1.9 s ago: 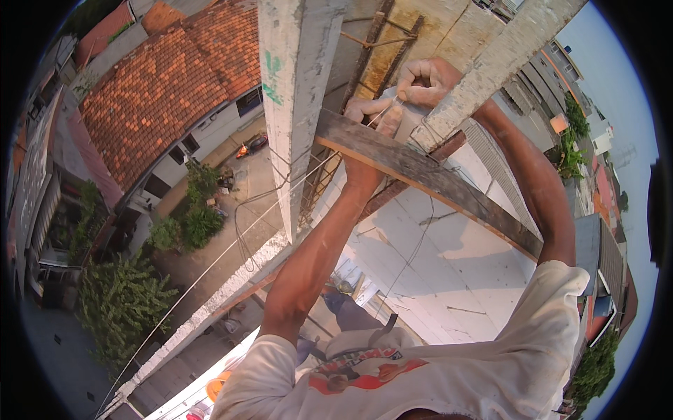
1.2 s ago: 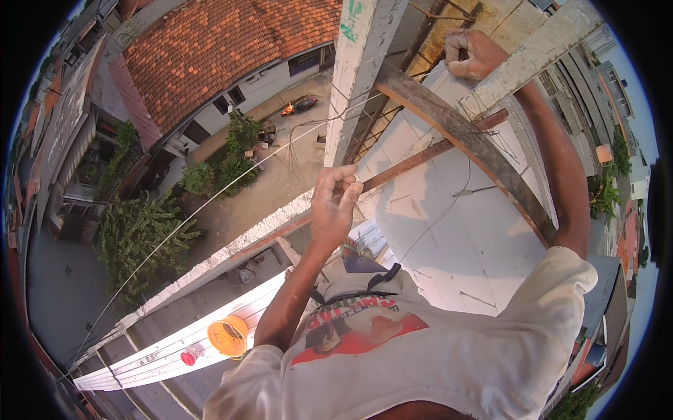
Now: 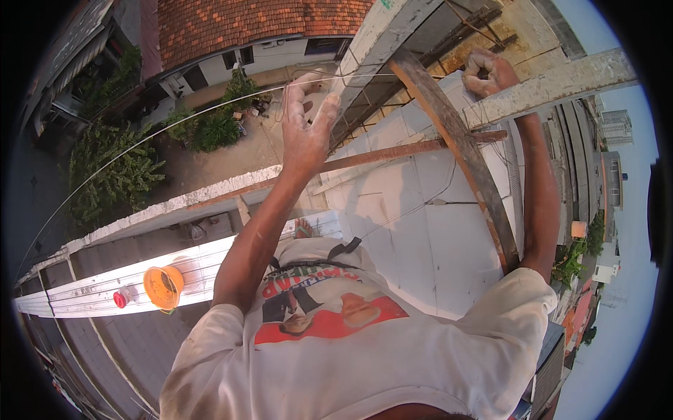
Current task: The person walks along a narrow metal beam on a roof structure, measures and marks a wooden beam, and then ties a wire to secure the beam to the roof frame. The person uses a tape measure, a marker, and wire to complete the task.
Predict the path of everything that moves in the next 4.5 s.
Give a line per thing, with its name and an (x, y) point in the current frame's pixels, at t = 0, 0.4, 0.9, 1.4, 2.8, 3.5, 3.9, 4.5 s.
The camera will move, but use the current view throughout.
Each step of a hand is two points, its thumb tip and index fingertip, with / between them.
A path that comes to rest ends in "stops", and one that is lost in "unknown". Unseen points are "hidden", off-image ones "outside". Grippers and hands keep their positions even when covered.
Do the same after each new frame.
white string line: (247, 97) (229, 97) (233, 94) (233, 91) (233, 89) (245, 92) (275, 88) (244, 93)
left hand: (334, 98)/(322, 80) (360, 86)/(341, 64) (360, 77)/(349, 65) (364, 75)/(344, 65) (370, 74)/(343, 65) (299, 124)/(294, 113) (270, 163)/(266, 156) (280, 158)/(269, 146)

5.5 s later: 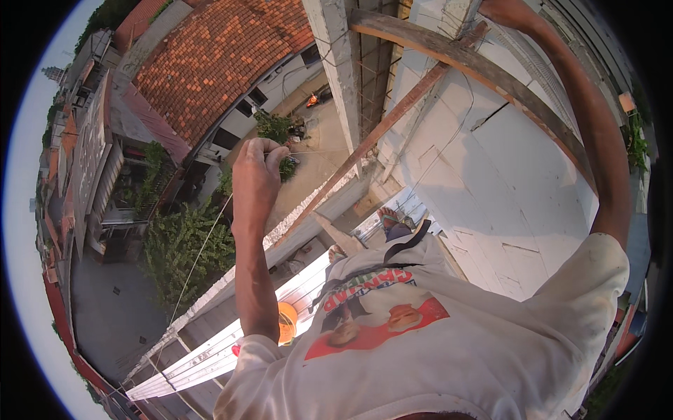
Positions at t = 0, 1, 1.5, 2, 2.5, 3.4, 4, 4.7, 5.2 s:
white string line: (226, 204) (253, 115) (259, 113) (181, 244) (218, 191) (245, 159) (253, 160) (249, 172) (207, 202)
left hand: (279, 150)/(272, 151) (298, 50)/(306, 52) (312, 45)/(314, 48) (312, 43)/(310, 35) (311, 42)/(314, 38) (320, 41)/(324, 37) (318, 43)/(324, 37) (322, 45)/(328, 56) (315, 52)/(313, 65)
right hand: outside (349, 100)/(352, 86) (323, 42)/(313, 43) (337, 39)/(329, 33) (359, 47)/(354, 48) (369, 34)/(357, 28) (378, 41)/(368, 42) (365, 53)/(363, 63) (353, 60)/(349, 65)

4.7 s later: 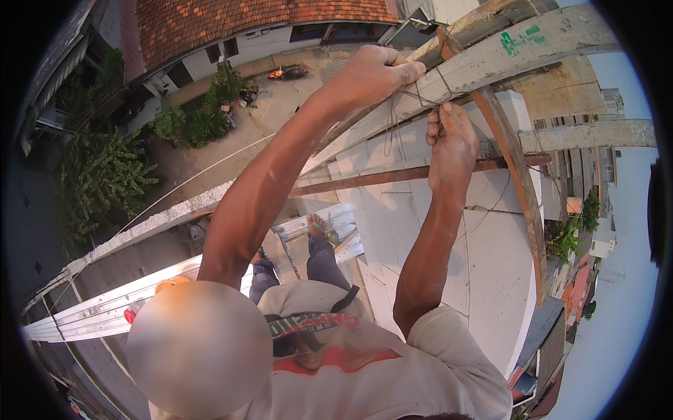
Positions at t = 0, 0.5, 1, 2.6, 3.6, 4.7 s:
white string line: (242, 150) (180, 173) (165, 192) (150, 211) (158, 179) (228, 109)
left hand: (421, 70)/(409, 79) (404, 68)/(392, 78) (403, 66)/(391, 66) (407, 49)/(400, 51) (422, 49)/(420, 61) (375, 87)/(372, 66)
right hand: (445, 104)/(434, 110) (432, 103)/(422, 103) (426, 101)/(413, 102) (436, 89)/(425, 90) (449, 88)/(445, 93) (476, 166)/(469, 142)

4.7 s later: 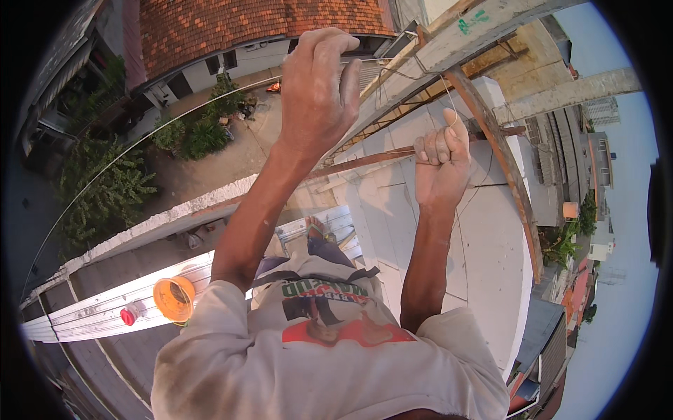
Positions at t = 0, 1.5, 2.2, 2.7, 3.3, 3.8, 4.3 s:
white string line: (242, 89) (321, 44) (141, 138) (57, 228) (75, 207) (144, 138) (270, 80)
left hand: (361, 65)/(358, 49) (337, 226)/(353, 220) (337, 222)/(348, 208) (189, 140)/(165, 115) (205, 103)/(194, 105) (219, 94)/(218, 87) (229, 91)/(228, 85)
right hand: (453, 131)/(444, 112) (360, 206)/(357, 183) (435, 93)/(428, 79) (423, 74)/(416, 63) (428, 89)/(420, 77) (422, 119)/(415, 110) (405, 126)/(401, 116)

